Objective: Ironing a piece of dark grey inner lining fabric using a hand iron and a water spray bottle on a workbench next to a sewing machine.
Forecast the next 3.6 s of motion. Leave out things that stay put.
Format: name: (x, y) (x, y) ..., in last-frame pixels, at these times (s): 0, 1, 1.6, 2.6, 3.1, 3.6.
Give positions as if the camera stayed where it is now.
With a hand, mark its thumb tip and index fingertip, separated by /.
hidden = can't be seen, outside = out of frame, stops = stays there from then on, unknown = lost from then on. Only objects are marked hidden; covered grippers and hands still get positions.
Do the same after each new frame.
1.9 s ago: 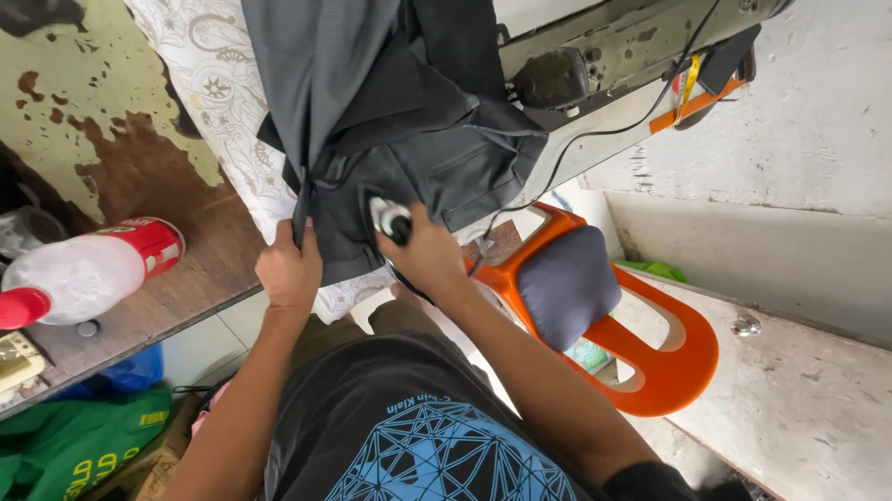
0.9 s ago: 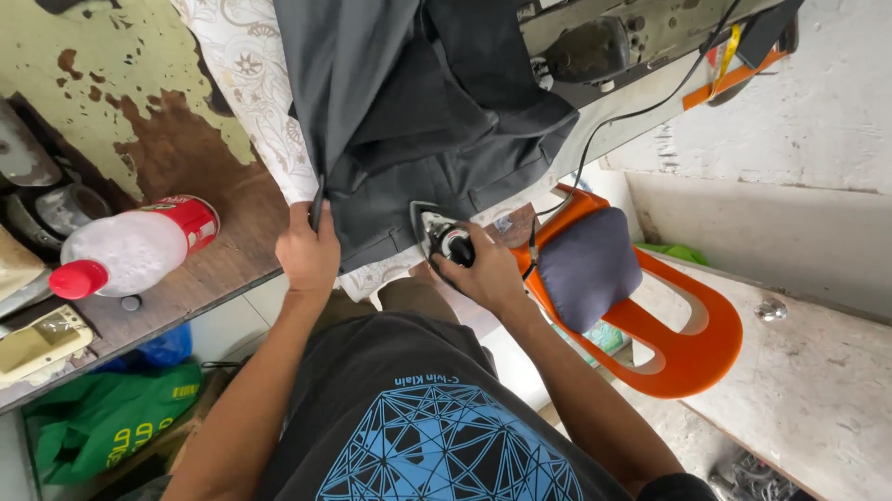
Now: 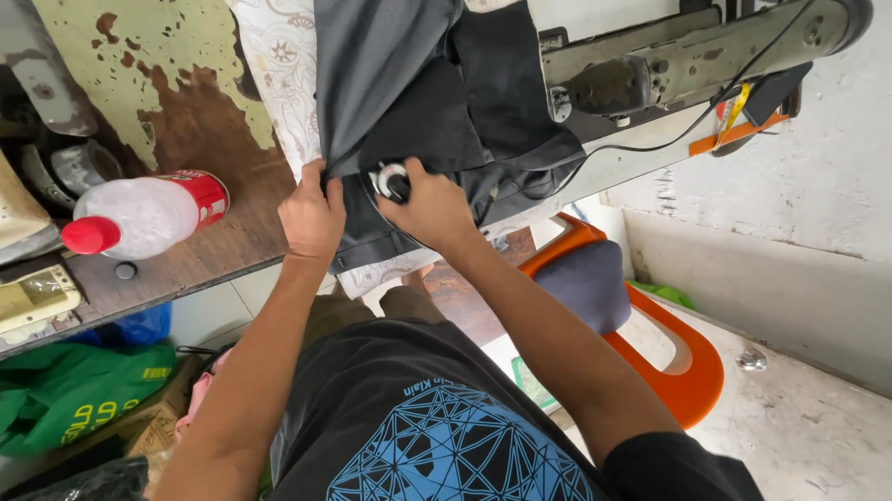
steel clothes iron with black handle: (400, 199) (442, 230) (436, 188) (441, 181) (491, 288) (667, 206)
dark grey trousers: (425, 104) (454, 100) (456, 95) (451, 92) (470, 115) (469, 110)
left hand: (333, 182)/(321, 169) (411, 99)/(404, 77) (412, 109)/(415, 89) (379, 122)/(381, 110) (385, 189)/(371, 162) (564, 223)/(558, 196)
right hand: (376, 203)/(407, 178) (433, 220)/(461, 222) (426, 163)/(459, 168) (430, 165)/(461, 168) (489, 283)/(516, 276) (673, 241)/(701, 229)

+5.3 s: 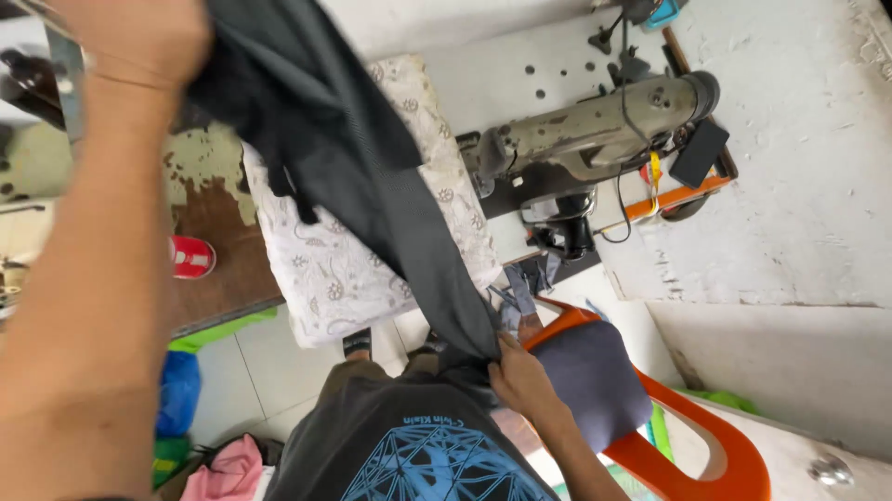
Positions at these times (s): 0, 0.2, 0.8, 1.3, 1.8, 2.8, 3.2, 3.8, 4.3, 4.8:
dark grey trousers: (355, 167) (401, 211) (413, 218) (338, 175) (328, 157) (348, 197) (344, 187) (317, 148) (323, 165) (325, 178)
left hand: (232, 36)/outside (291, 171)/(283, 155) (346, 270)/(352, 264) (331, 241)/(337, 239) (265, 212)/(270, 215) (318, 303)/(322, 326) (306, 196)/(305, 214) (288, 154)/(264, 143) (384, 294)/(381, 267) (381, 296)/(387, 283)
right hand: (494, 363)/(490, 348) (486, 377)/(482, 359) (490, 392)/(503, 311) (399, 346)/(400, 348) (401, 286)/(415, 297) (429, 292)/(435, 307) (435, 320)/(426, 317) (389, 244)/(397, 247) (398, 283)/(393, 303) (397, 308)/(389, 320)

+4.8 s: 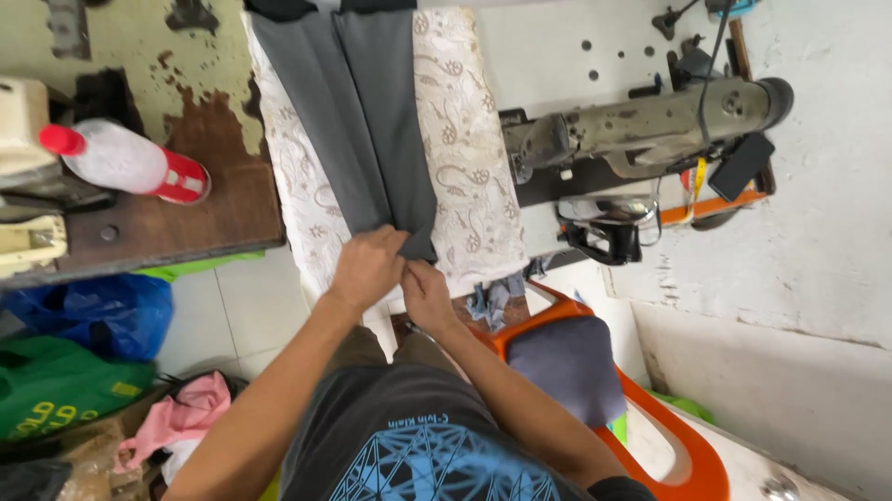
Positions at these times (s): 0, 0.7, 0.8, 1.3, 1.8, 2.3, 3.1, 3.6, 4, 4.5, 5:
dark grey trousers: (355, 111) (332, 77) (345, 89) (362, 132) (376, 179) (373, 169) (364, 123) (358, 83) (357, 90) (357, 89) (350, 94)
left hand: (396, 255)/(404, 242) (378, 229)/(380, 213) (353, 148)/(354, 128) (368, 207)/(351, 175) (406, 321)/(381, 316) (400, 355)/(386, 351) (296, 49)/(285, 47) (259, 12)/(259, 14) (257, 13)/(239, 20) (287, 36)/(282, 37) (249, 18)/(243, 23)
right hand: (410, 271)/(399, 281) (363, 264)/(383, 247) (368, 280)/(394, 260) (452, 391)/(486, 363) (457, 317)/(461, 322) (460, 384)/(466, 377) (420, 33)/(399, 37) outside outside/(423, 10) outside (409, 2)/(423, 9)

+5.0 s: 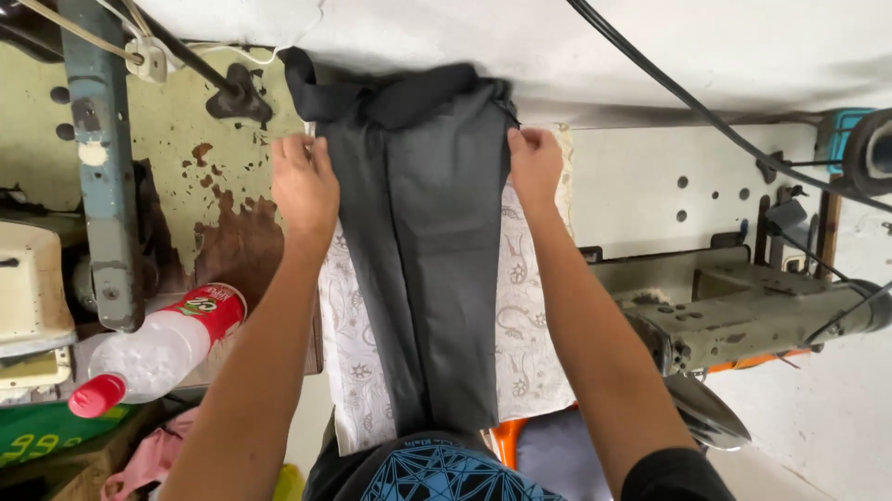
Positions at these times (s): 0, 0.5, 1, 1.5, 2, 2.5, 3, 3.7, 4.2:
dark grey trousers: (425, 237) (418, 237) (422, 259) (432, 279) (430, 269) (426, 259) (429, 251) (438, 224) (431, 257)
plastic water bottle with red cap and label: (160, 348) (160, 348) (160, 348) (160, 348) (160, 348) (160, 348) (160, 348) (167, 351) (448, 268)
left hand: (319, 143)/(311, 147) (368, 289)/(363, 290) (413, 434)/(400, 414) (444, 489)/(428, 473) outside outside (332, 154)/(326, 169) (366, 393)/(366, 387) (355, 159)/(371, 142)
right hand: (511, 131)/(523, 135) (473, 397)/(476, 396) (479, 438)/(483, 430) outside/(476, 483) (481, 497)/(472, 489) (463, 457)/(456, 432) (498, 147)/(502, 158) (183, 391)/(141, 317) (404, 290)/(436, 233)

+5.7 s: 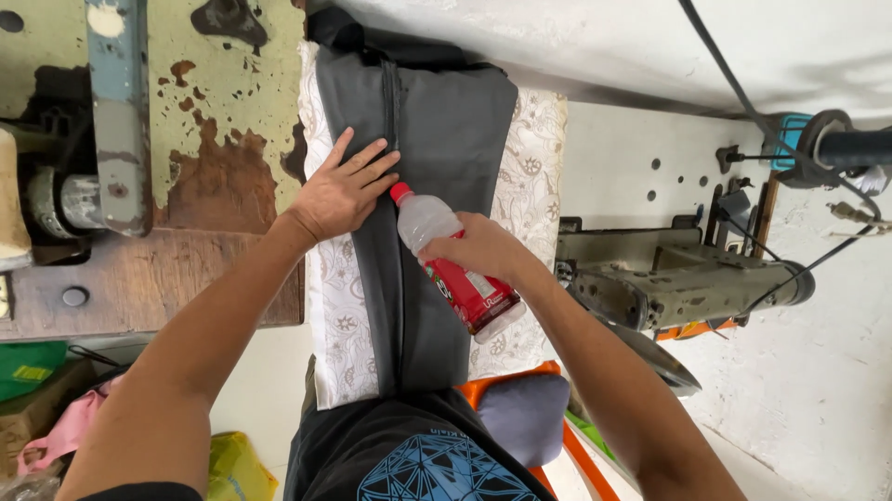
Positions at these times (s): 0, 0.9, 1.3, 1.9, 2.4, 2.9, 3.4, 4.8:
dark grey trousers: (425, 181) (425, 181) (425, 181) (413, 228) (402, 218) (403, 222) (409, 218) (418, 224)
plastic water bottle with red cap and label: (453, 260) (473, 392) (473, 453) (572, 244) (576, 243) (576, 243) (576, 243) (506, 401)
left hand: (380, 190)/(396, 175) (391, 316)/(405, 307) (394, 366)/(407, 354) (375, 305)/(372, 289) (349, 200)/(343, 191) (339, 92)/(345, 83) (412, 392)/(404, 363) (391, 396)/(407, 386)
right hand: (411, 260)/(434, 239) (438, 403)/(453, 358) (447, 475)/(458, 419) (537, 248)/(596, 241) (468, 285)/(480, 261) (477, 199)/(476, 175) (436, 397)/(451, 352) (483, 446)/(507, 394)

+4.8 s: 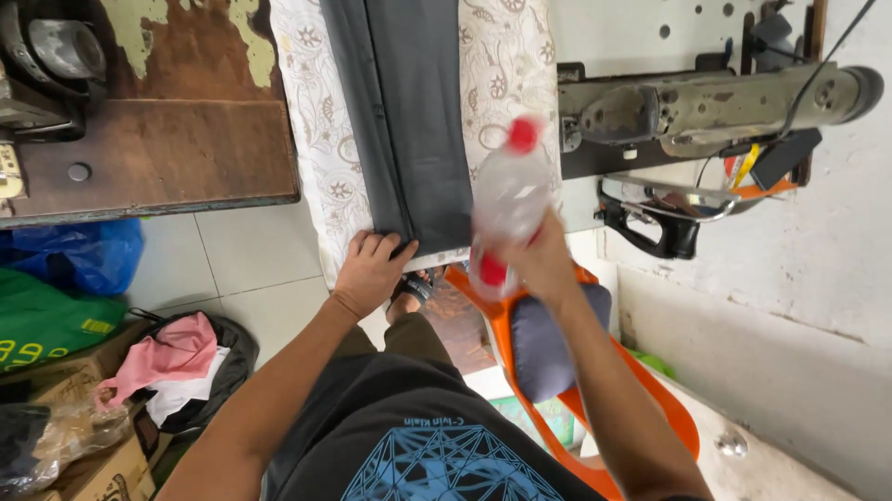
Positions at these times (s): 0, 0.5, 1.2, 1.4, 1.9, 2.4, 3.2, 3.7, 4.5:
dark grey trousers: (411, 97) (419, 103) (420, 89) (416, 81) (413, 40) (411, 107) (394, 102) (396, 110) (401, 98)
plastic water bottle with red cap and label: (509, 209) (436, 302) (426, 238) (416, 209) (394, 118) (452, 308) (442, 348) (466, 345) (428, 309)
right hand: (487, 253)/(509, 200) (413, 295)/(430, 290) (393, 223)/(416, 222) (380, 193)/(409, 194) (346, 105)/(380, 110) (418, 303)/(439, 288) (420, 348)/(447, 324) (441, 342)/(467, 319) (411, 350)/(442, 282)

